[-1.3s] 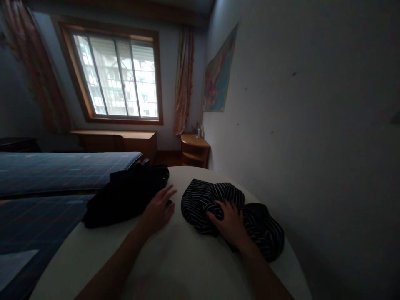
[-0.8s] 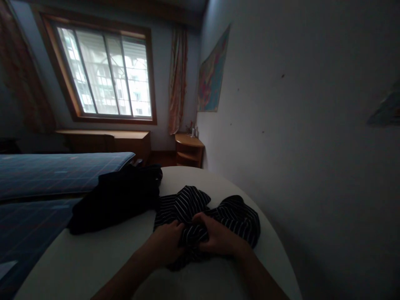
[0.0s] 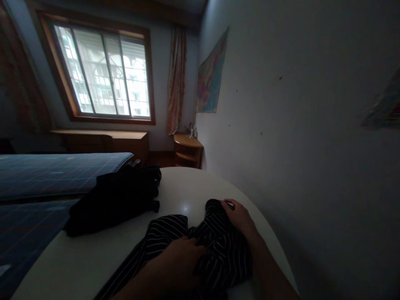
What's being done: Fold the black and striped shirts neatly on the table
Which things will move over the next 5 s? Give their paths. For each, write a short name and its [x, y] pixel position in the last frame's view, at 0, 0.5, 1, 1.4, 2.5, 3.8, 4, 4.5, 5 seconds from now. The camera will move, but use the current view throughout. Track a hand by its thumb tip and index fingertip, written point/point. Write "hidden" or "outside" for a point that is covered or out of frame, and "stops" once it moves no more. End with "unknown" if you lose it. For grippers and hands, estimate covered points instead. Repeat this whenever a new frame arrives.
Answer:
black shirt with white stripes: [197, 248] [185, 244] [181, 242] [186, 241] [176, 241] [180, 241] [180, 242] [180, 233] [176, 233]
left hand: [200, 287]/[206, 261] [192, 204]/[186, 189] [179, 202]/[184, 198] [184, 206]/[183, 187] [169, 187]/[166, 180] [169, 218]/[167, 202] [156, 220]/[159, 215] [170, 207]/[173, 202] [168, 208]/[174, 207]
right hand: [222, 201]/[223, 200] [190, 191]/[183, 185] [189, 212]/[181, 199] [194, 187]/[190, 185] [194, 207]/[190, 196] [209, 211]/[213, 202] [215, 216]/[211, 203] [214, 196]/[217, 184] [222, 201]/[217, 195]

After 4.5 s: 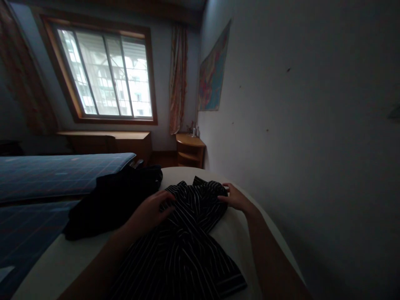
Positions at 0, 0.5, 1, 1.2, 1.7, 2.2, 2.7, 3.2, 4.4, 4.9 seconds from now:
black shirt with white stripes: [182, 238] [178, 238] [177, 230] [177, 230] [182, 228] [189, 225] [180, 214] [182, 213] [186, 210] [191, 205]
left hand: [171, 210]/[174, 205] [169, 211]/[176, 210] [159, 202]/[155, 192] [154, 218]/[158, 198] [141, 192]/[148, 187] [186, 245]/[200, 234] [145, 190]/[150, 185] [161, 215]/[169, 199] [152, 228]/[165, 212] [151, 194]/[154, 192]
right hand: [218, 198]/[221, 185] [226, 203]/[221, 196] [215, 207]/[214, 196] [213, 223]/[206, 212] [223, 187]/[217, 184] [216, 208]/[217, 199] [231, 203]/[226, 200] [210, 218]/[208, 201] [216, 207]/[207, 188] [230, 183]/[230, 175]

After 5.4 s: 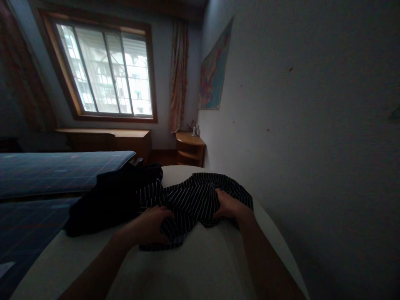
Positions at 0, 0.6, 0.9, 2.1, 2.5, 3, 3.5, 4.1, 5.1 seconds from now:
black shirt with white stripes: [193, 203] [193, 202] [192, 195] [195, 240] [194, 245] [195, 251] [198, 254] [201, 255] [200, 264]
left hand: [166, 241]/[174, 220] [168, 230]/[171, 229] [165, 199]/[166, 196] [120, 294]/[129, 289] outside outside outside [146, 296]/[156, 293] [153, 245]/[157, 240]
right hand: [217, 218]/[213, 191] [213, 230]/[208, 224] [213, 207]/[210, 206] [242, 244]/[246, 248] [232, 299]/[220, 283] outside outside outside/[206, 297] outside/[229, 286]

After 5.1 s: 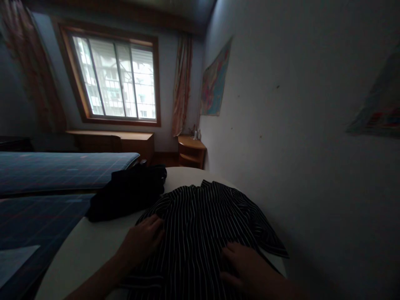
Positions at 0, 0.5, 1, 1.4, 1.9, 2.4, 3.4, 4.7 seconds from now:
left hand: [161, 230]/[163, 227] [157, 224]/[152, 232] [169, 223]/[169, 216] [174, 216]/[175, 205] [172, 215]/[177, 218] [177, 214]/[175, 205] [177, 217]/[183, 208] [174, 217]/[175, 208]
right hand: [227, 281]/[222, 263] outside/[210, 252] [204, 263]/[199, 239] [196, 232]/[194, 229] [206, 204]/[205, 204] [205, 211]/[205, 212] [209, 205]/[207, 201] [205, 207]/[207, 200]

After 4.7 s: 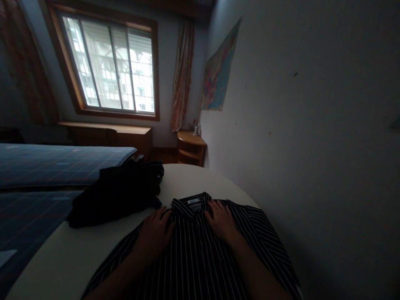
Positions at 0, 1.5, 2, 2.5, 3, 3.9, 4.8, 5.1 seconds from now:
black shirt with white stripes: [194, 253] [181, 234] [184, 235] [187, 241] [188, 240] [188, 245] [187, 245] [186, 241]
left hand: [170, 222]/[171, 211] [143, 178]/[147, 177] [183, 215]/[181, 203] [184, 218]/[186, 207] [185, 213]/[184, 201] [191, 218]/[182, 203] [192, 233]/[191, 212] [193, 230]/[191, 212]
right hand: [206, 211]/[208, 202] [194, 187]/[198, 182] [191, 188]/[193, 185] [213, 200]/[219, 194] [222, 204]/[218, 200] [243, 214]/[243, 213] [211, 258]/[213, 232] [215, 211]/[220, 202]

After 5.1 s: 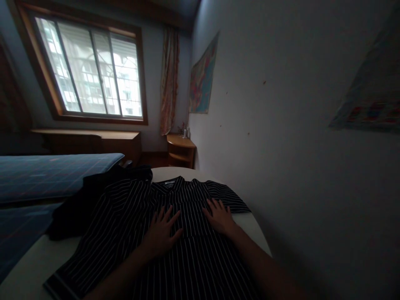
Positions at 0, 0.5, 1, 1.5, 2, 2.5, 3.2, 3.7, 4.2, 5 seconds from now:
black shirt with white stripes: [176, 240] [176, 234] stops
left hand: [182, 229]/[180, 212] [175, 220]/[171, 207] [174, 221]/[171, 208] [174, 221]/[171, 208] [173, 221]/[171, 208] [173, 221]/[171, 208] [173, 220]/[171, 208] [173, 221]/[172, 208] [173, 221]/[172, 207] [173, 216]/[172, 209]
right hand: [203, 208]/[208, 200] [193, 197]/[196, 192] [212, 194]/[212, 192] [220, 194]/[221, 195] [219, 186]/[218, 186] [213, 193]/[214, 187] [233, 184]/[235, 186] [211, 175]/[213, 180] [195, 207]/[198, 205] [204, 202]/[202, 203]

